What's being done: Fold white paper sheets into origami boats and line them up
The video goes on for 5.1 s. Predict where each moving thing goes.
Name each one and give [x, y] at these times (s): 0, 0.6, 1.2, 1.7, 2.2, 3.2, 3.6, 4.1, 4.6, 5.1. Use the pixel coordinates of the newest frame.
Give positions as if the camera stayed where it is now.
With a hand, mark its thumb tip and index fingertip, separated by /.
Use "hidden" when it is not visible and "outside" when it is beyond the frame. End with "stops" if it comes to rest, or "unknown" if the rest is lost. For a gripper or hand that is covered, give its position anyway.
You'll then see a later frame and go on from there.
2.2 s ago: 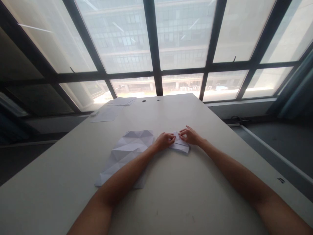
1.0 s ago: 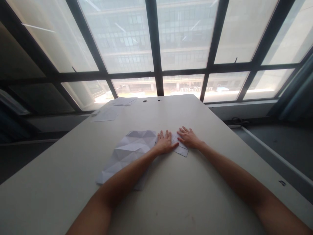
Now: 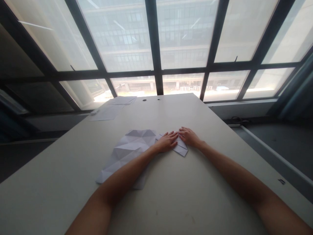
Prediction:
right hand: [179, 136]/[177, 133] [185, 151]/[178, 132] [178, 143]/[176, 131] [178, 143]/[177, 131] unknown

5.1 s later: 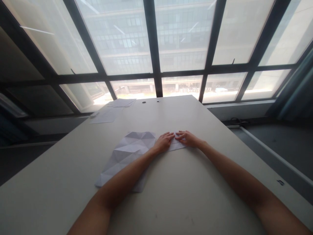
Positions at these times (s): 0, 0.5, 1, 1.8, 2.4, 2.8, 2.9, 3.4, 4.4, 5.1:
left hand: [171, 139]/[176, 136] [172, 140]/[177, 135] [172, 138]/[175, 138] [175, 139]/[177, 136] [173, 136]/[171, 141] [173, 136]/[170, 140] [172, 136]/[170, 140] [171, 140]/[176, 135] stops

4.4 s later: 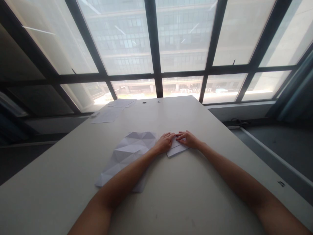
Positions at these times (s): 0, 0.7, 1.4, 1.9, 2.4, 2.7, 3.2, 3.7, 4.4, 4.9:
left hand: [172, 140]/[176, 135] [172, 142]/[176, 135] [172, 140]/[176, 133] [175, 143]/[179, 137] [174, 141]/[177, 137] [175, 141]/[179, 140] [180, 150]/[182, 140] [178, 147]/[181, 140] [179, 145]/[180, 139] [174, 138]/[175, 140]
right hand: [178, 141]/[175, 141] [178, 141]/[175, 140] [178, 140]/[175, 136] [179, 139]/[175, 135] [179, 139]/[176, 136] [179, 139]/[176, 137] [179, 139]/[176, 136] [179, 139]/[177, 136] [177, 146]/[175, 136] [184, 140]/[180, 139]

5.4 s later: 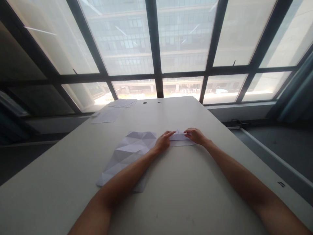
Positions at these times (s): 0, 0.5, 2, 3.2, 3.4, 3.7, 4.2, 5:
left hand: [168, 139]/[176, 133] [177, 144]/[181, 137] [177, 143]/[177, 135] stops
right hand: [186, 135]/[183, 134] [178, 140]/[175, 133] [182, 138]/[181, 130] unknown

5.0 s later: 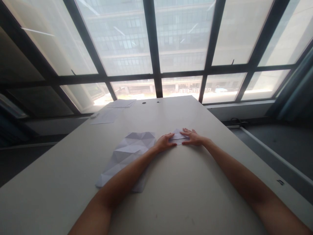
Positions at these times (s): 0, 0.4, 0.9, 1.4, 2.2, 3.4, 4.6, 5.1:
left hand: [176, 145]/[175, 134] [177, 144]/[176, 134] [173, 141]/[175, 136] [173, 137]/[174, 136] [167, 129]/[168, 129] [168, 137]/[171, 136] [173, 140]/[172, 139] [177, 142]/[176, 134]

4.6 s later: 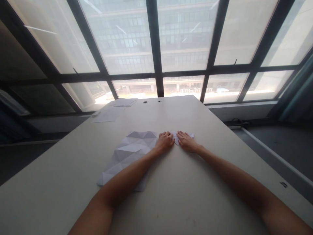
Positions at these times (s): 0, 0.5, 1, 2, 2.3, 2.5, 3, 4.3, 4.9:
left hand: [175, 139]/[173, 138] [179, 142]/[177, 134] [179, 143]/[176, 134] [177, 142]/[176, 135] [178, 142]/[178, 136] [179, 143]/[179, 137] [175, 139]/[177, 136] [178, 143]/[180, 137] [174, 141]/[180, 139]
right hand: [179, 141]/[176, 134] [178, 141]/[174, 133] [179, 137]/[180, 131] [185, 135]/[181, 136] [183, 136]/[181, 137] [184, 137]/[183, 138] [176, 140]/[180, 143] [180, 137]/[181, 134] [181, 136]/[182, 136]

